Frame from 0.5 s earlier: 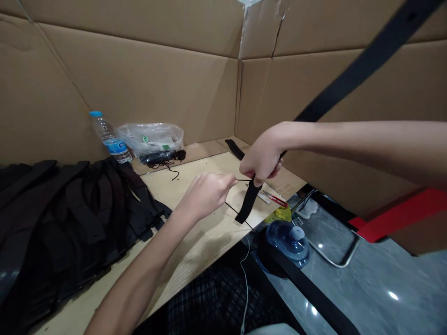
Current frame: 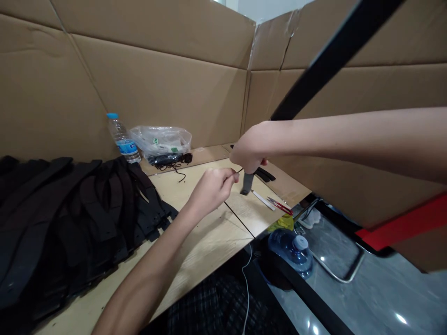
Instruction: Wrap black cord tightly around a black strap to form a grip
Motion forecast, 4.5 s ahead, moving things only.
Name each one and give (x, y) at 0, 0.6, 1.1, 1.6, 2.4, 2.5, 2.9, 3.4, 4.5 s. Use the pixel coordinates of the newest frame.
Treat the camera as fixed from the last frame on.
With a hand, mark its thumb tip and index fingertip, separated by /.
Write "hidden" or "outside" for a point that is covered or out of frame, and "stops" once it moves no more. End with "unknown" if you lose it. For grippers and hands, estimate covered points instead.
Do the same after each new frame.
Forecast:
long curved black strap: (269, 132) (265, 150) (261, 153) (263, 169) (239, 169) (236, 164) (216, 157) (209, 161) (201, 155)
black cord: (234, 213) (230, 207) (233, 208) (233, 206) (236, 206) (234, 206) (228, 204) (225, 202) (221, 192)
left hand: (233, 176)/(237, 187) (228, 158)/(229, 169) (231, 158)/(235, 168) (232, 158)/(235, 171) (229, 157)/(225, 153) (224, 153)/(218, 150) (213, 149)/(199, 144) (202, 155)/(196, 155) (196, 146)/(192, 145)
right hand: (244, 172)/(251, 170) (235, 153)/(230, 151) (230, 152)/(223, 152) (225, 153)/(235, 166) (226, 156)/(229, 157) (222, 160)/(221, 154) (209, 156)/(198, 148) (199, 154)/(195, 164) (194, 165)/(187, 159)

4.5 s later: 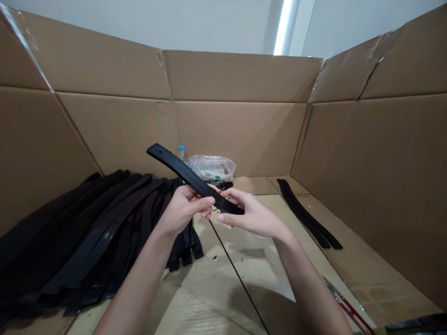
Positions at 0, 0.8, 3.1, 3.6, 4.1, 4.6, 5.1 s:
long curved black strap: (226, 206) (239, 202) hidden (197, 192) (183, 174) (179, 186) (180, 195)
black cord: (234, 268) (249, 270) hidden (188, 306) (156, 273) (160, 272) (156, 275)
left hand: (219, 199)/(219, 193) (237, 204)/(233, 197) unknown
right hand: (215, 216)/(212, 205) (238, 203)/(235, 203) outside (221, 214)/(225, 189) (205, 185)/(202, 172) (197, 195)/(189, 198) (188, 208)/(186, 209)

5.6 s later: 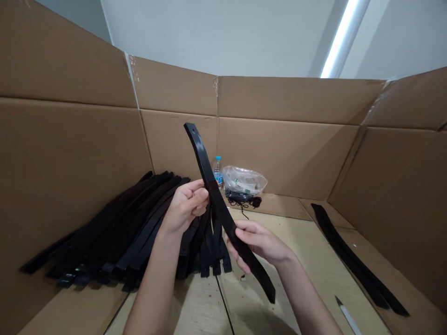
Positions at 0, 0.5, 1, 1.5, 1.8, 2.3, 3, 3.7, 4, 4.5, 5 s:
long curved black strap: (226, 219) (230, 198) (226, 214) (227, 210) (225, 218) (231, 206) (227, 216) (231, 213) (238, 209) (241, 216) (240, 215)
black cord: (221, 293) (223, 290) (224, 289) (223, 290) (224, 291) (228, 290) (225, 291) (228, 292) (231, 293) stops
left hand: (212, 192)/(216, 187) (216, 188)/(213, 184) (216, 197)/(219, 188) (219, 205)/(218, 195) (216, 208)/(219, 198) (227, 205)/(222, 197) (221, 214)/(218, 202) (227, 207)/(222, 198) (232, 212)/(229, 199) (233, 214)/(235, 198) (233, 206)/(229, 200)
right hand: (234, 235)/(227, 240) (239, 210)/(238, 223) (231, 222)/(227, 235) (236, 217)/(241, 235) (233, 223)/(234, 243) (239, 215)/(238, 229) (236, 217)/(238, 238) (231, 224)/(229, 217) (245, 217)/(241, 214) (246, 218)/(240, 221) (241, 226)/(240, 218)

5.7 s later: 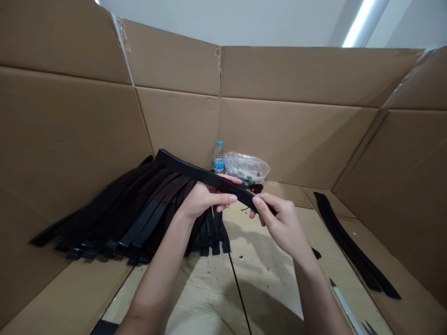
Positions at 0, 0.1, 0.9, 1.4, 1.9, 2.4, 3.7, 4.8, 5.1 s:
long curved black strap: (242, 195) (243, 198) (246, 194) (260, 210) (266, 203) (266, 206) (282, 211) (280, 219) (284, 213)
black cord: (234, 274) (234, 275) (240, 267) (249, 274) (265, 275) (272, 277) (292, 286) (294, 294) (296, 288)
left hand: (239, 199)/(240, 185) (241, 199)/(239, 188) (240, 205)/(245, 183) (252, 211)/(262, 200) (257, 226)/(263, 197) (258, 230)/(259, 212) (266, 234)/(266, 212) (243, 233)/(255, 202) (246, 212)/(249, 204)
right hand: (253, 197)/(251, 216) (251, 198)/(247, 214) (255, 201)/(252, 191) (262, 214)/(274, 209) (277, 205)/(278, 198) (282, 207)/(283, 200) (285, 220)/(297, 202) (291, 212)/(312, 225) (310, 210)/(319, 221)

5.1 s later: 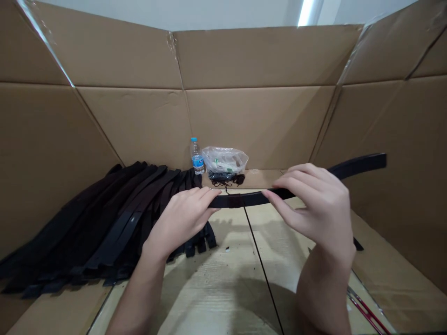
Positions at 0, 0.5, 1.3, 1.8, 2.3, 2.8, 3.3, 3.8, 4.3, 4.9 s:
long curved black strap: (250, 199) (258, 197) (260, 199) (264, 202) (259, 205) (259, 202) (255, 202) (248, 191) (245, 196) (244, 183)
black cord: (263, 268) (269, 268) (270, 271) (272, 272) (265, 274) (265, 273) (261, 275) (249, 258) (236, 269) (228, 263)
left hand: (217, 205)/(220, 196) (229, 210)/(231, 203) (229, 219)/(246, 194) (228, 214)/(243, 200) (225, 215)/(236, 197) (224, 214)/(238, 199) (224, 215)/(230, 204) (215, 204)/(222, 181) (217, 211)/(226, 186) (209, 194)/(211, 204)
right hand: (267, 192)/(279, 201) (300, 186)/(276, 165) (301, 186)/(278, 183) (300, 200)/(283, 191) (281, 230)/(274, 203) (276, 199)/(267, 191) (274, 199)/(266, 193) (269, 185)/(260, 197) (260, 204)/(250, 191) (256, 191)/(251, 180)

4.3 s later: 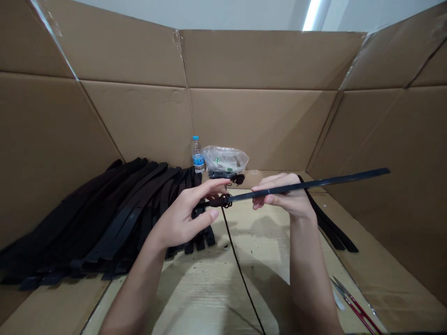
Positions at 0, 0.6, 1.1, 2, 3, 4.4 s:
long curved black strap: (248, 195) (247, 182) (239, 197) (239, 187) (236, 198) (236, 190)
black cord: (238, 265) (231, 259) (220, 266) (239, 261) (233, 265) (231, 264)
left hand: (220, 208)/(229, 185) (213, 192)/(214, 201) (189, 179)/(193, 191) (204, 210)/(204, 200) (217, 208)/(218, 197) (213, 202)/(222, 194)
right hand: (263, 204)/(253, 190) (259, 191)/(254, 180) (251, 212)/(244, 198) (249, 195)/(251, 189) (244, 205)/(252, 208) (250, 198)/(248, 191)

